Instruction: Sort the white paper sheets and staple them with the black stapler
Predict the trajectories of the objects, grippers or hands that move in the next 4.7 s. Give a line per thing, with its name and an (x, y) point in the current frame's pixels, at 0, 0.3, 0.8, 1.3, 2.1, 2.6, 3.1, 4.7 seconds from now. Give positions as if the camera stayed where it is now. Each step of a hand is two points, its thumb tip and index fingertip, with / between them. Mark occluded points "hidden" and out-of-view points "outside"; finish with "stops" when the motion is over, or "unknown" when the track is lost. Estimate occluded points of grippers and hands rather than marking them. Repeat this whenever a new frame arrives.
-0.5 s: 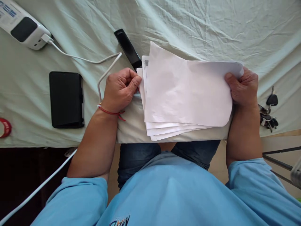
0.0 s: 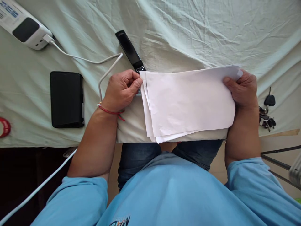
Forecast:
stack of white paper sheets: (189, 104) (189, 102) (189, 100) (189, 97) (188, 90) (185, 91) (180, 87) (184, 84)
left hand: (147, 80)/(139, 85) (148, 84)/(142, 82) (145, 76)/(142, 78) (147, 83)/(137, 75) (145, 92)/(140, 72) (148, 81)/(138, 93) (144, 80)/(132, 91) (144, 78)/(135, 77)
right hand: (223, 79)/(224, 81) (222, 78)/(223, 80) (223, 78)/(223, 78) (226, 77)/(225, 74) (230, 74)/(228, 71) (221, 74)/(221, 78) (221, 71)/(224, 85) (231, 77)/(222, 81)

